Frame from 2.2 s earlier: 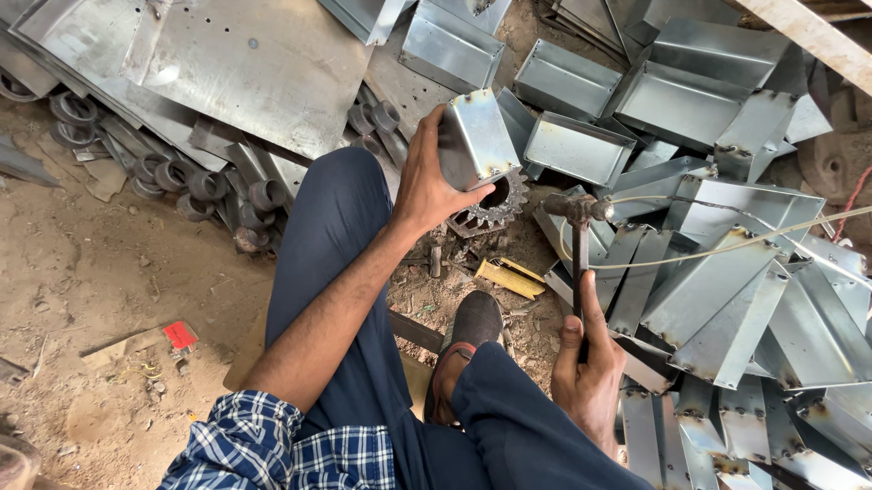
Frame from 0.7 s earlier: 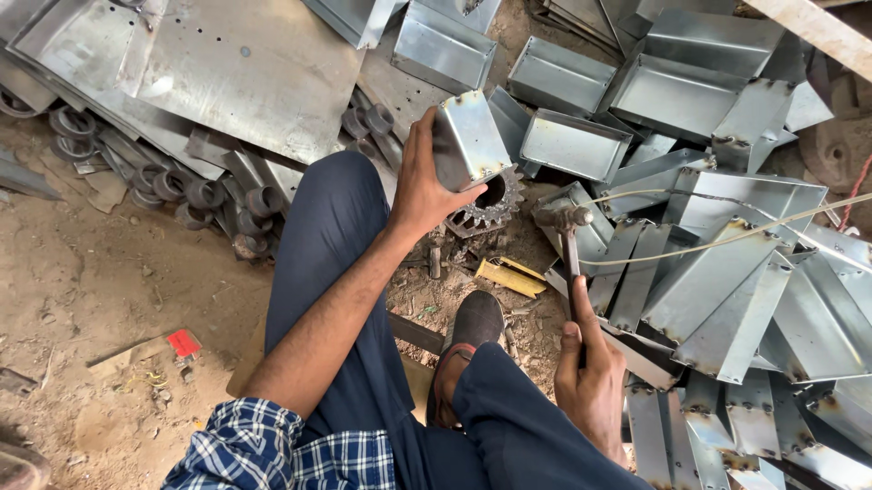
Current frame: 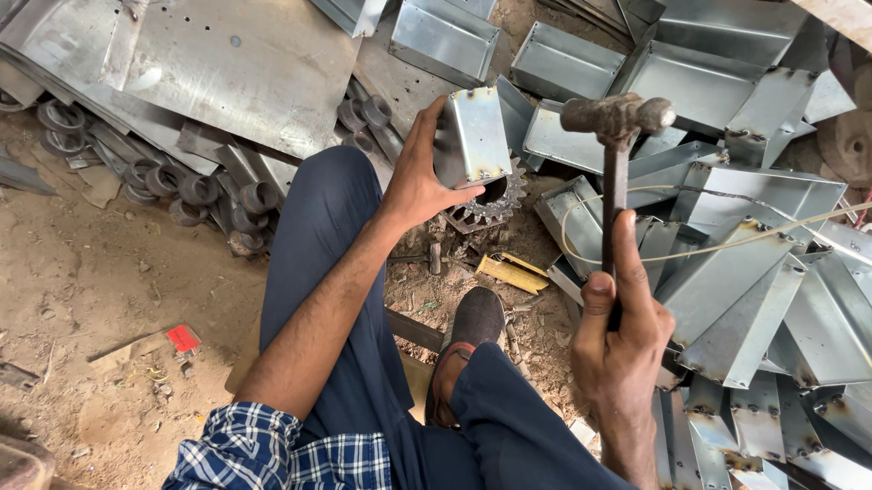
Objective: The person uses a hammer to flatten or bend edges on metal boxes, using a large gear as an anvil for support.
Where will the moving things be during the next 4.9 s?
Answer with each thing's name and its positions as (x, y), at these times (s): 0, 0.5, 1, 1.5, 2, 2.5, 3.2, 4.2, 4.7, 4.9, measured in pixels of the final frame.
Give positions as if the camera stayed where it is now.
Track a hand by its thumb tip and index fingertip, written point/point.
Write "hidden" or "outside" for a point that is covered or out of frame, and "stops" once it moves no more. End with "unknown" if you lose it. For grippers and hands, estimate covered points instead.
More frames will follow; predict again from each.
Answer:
ball-peen hammer: (616, 191) (608, 219) (622, 230) (657, 221) (649, 189) (659, 146) (646, 139) (576, 231) (610, 199) (644, 209)
welded sheet metal box: (471, 139) (486, 156) (508, 169) (508, 168) (508, 167) (506, 168) (504, 167) (509, 165) stops
left hand: (483, 192)/(444, 95) (490, 217)/(463, 107) (503, 224)/(497, 119) (502, 224)/(497, 119) (502, 224)/(497, 118) (500, 222)/(494, 119) (501, 221)/(496, 118) (505, 222)/(501, 116) stops
right hand: (603, 271)/(631, 213) (598, 288)/(622, 234) (611, 296)/(637, 246) (626, 293)/(669, 250) (620, 268)/(657, 219) (632, 239)/(669, 181) (623, 232)/(658, 168) (579, 301)/(593, 253) (590, 269)/(616, 227) (609, 280)/(642, 236)

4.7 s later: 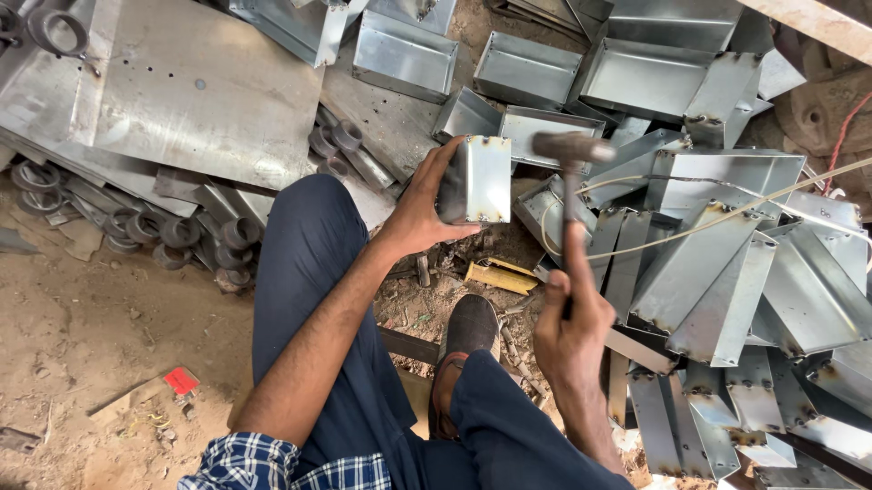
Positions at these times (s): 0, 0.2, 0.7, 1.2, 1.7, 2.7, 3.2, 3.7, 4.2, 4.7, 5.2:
ball-peen hammer: (571, 207) (604, 212) (598, 252) (640, 249) (579, 250) (562, 233) (582, 286) (598, 262) (556, 246) (592, 247) (526, 285)
welded sheet metal box: (477, 181) (479, 183) (470, 162) (460, 184) (461, 182) (459, 181) (454, 221) (459, 154) (448, 167) stops
left hand: (481, 235)/(460, 136) (479, 237)/(464, 135) (454, 191)/(500, 154) (485, 225)/(494, 141) (484, 221)/(493, 147) (485, 220)/(489, 151) (454, 259)/(473, 190) (473, 205)/(431, 118) (463, 212)/(417, 137) stops
right hand: (561, 276)/(580, 233) (580, 284)/(605, 238) (585, 309)/(612, 269) (616, 315)/(640, 280) (576, 305)/(586, 267) (556, 283)/(570, 240) (576, 343)/(599, 307) (577, 313)/(600, 282) (558, 298)/(570, 260) (576, 300)/(590, 277) (537, 339)/(539, 301)

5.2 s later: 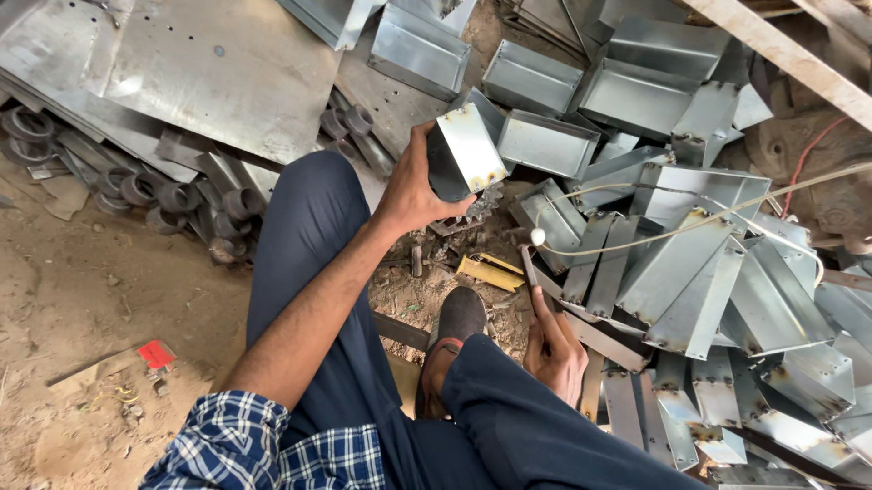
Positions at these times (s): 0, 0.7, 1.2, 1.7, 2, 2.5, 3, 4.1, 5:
ball-peen hammer: (530, 269) (618, 242) (552, 247) (552, 241) (524, 267) (598, 232) (525, 306) (575, 208) (533, 239)
welded sheet metal box: (465, 154) (464, 150) (465, 151) (468, 151) (468, 154) (468, 152) (462, 143) (475, 197) (457, 171)
left hand: (472, 199)/(436, 121) (471, 196)/(435, 116) (468, 198)/(435, 117) (472, 200)/(438, 121) (471, 200)/(438, 122) (471, 198)/(437, 120) (476, 194)/(433, 118) (476, 199)/(393, 141) (472, 149)/(446, 135)
right hand: (536, 322)/(542, 284) (586, 276)/(609, 262) (550, 293)/(562, 264) (554, 283)/(561, 259) (523, 311)/(537, 275) (561, 283)/(579, 248) (523, 340)/(539, 307) (525, 215)/(552, 212) (533, 266)/(525, 267)

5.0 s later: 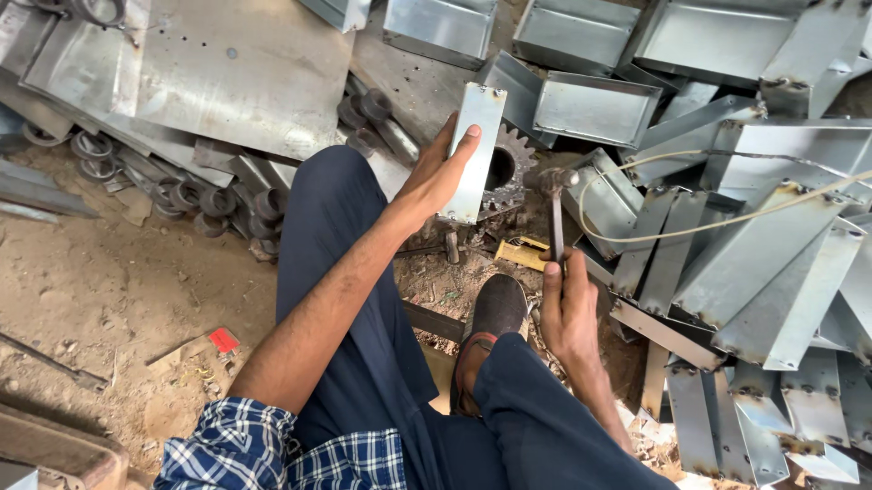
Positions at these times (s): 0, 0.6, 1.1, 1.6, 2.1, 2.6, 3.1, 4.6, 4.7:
ball-peen hammer: (556, 229) (522, 226) (670, 309) (661, 248) (685, 203) (619, 235) (603, 303) (635, 185) (680, 206)
welded sheet metal box: (467, 152) (476, 152) (480, 151) (483, 158) (482, 157) (468, 168) (440, 208) (475, 122) (473, 122)
left hand: (476, 129)/(456, 109) (478, 127)/(460, 107) (483, 126)/(459, 114) (489, 135)/(467, 122) (488, 133)/(467, 118) (472, 137)/(462, 128) (406, 160)/(478, 175) (504, 166)/(451, 71) (504, 166)/(451, 72)
right hand: (554, 261)/(547, 261) (564, 261)/(550, 267) (623, 328)/(618, 301) (608, 267)/(600, 274) (632, 222)/(624, 219) (600, 270)/(586, 270) (597, 335)/(586, 333) (611, 260)/(638, 202) (629, 271)/(670, 223)

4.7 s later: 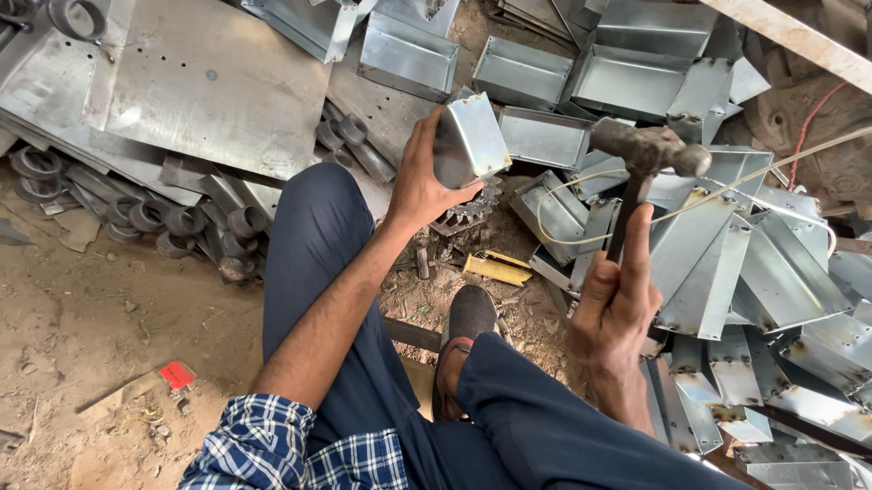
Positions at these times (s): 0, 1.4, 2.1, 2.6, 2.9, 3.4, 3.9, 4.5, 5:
ball-peen hammer: (632, 201) (522, 268) (536, 264) (501, 210) (486, 210) (473, 226) (483, 236) stops
welded sheet metal box: (470, 140) outside outside outside stops
welded sheet metal box: (708, 279) (708, 279) (708, 279) (708, 279) (708, 279) (708, 279) (708, 279) (718, 260) (617, 224)
left hand: (481, 186)/(439, 106) outside outside outside (453, 45)/(454, 50) (436, 200)/(440, 204) (431, 199)/(439, 200) (420, 198)/(430, 198) (462, 206)/(477, 183)
right hand: (599, 255)/(628, 211) (529, 300)/(529, 257) (539, 296)/(536, 250) (500, 243)/(511, 203) (477, 241)/(506, 204) (464, 267)/(486, 236) (567, 288)/(575, 261) (702, 279)/(712, 279) (615, 285)/(610, 280)

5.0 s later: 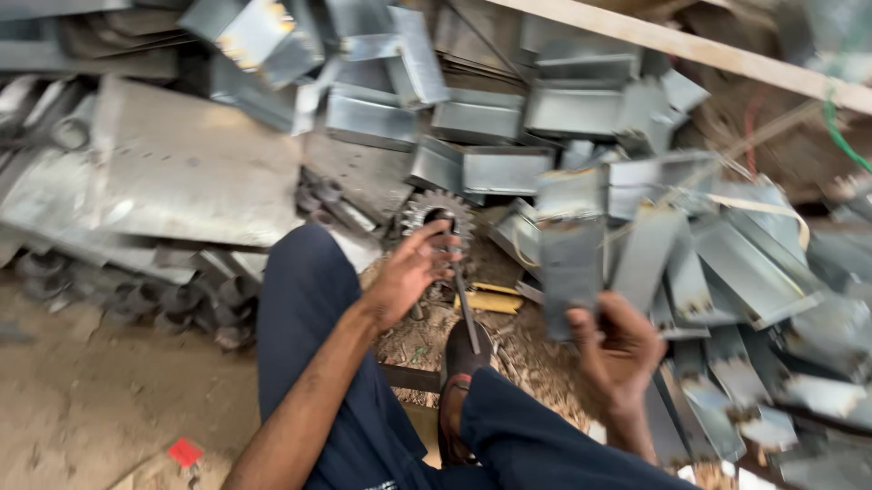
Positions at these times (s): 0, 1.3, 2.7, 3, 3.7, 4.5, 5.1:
ball-peen hammer: (458, 279) (458, 279) (458, 265) (456, 264) (456, 267) (458, 265) (470, 266)
welded sheet metal box: (572, 252) (392, 251) (411, 261) (409, 262) (409, 264) (407, 249) (408, 217)
left hand: (428, 252)/(443, 227) (380, 221)/(402, 229) (411, 239)/(399, 224) (410, 241)/(397, 228) (409, 241)/(397, 231) (404, 231)/(393, 225) (439, 246)/(369, 204)
right hand: (577, 312)/(574, 308) (464, 301)/(484, 261) (467, 290)/(455, 292) (465, 291)/(453, 293) (464, 293)/(453, 295) (466, 288)/(454, 291) (475, 290)/(463, 291)

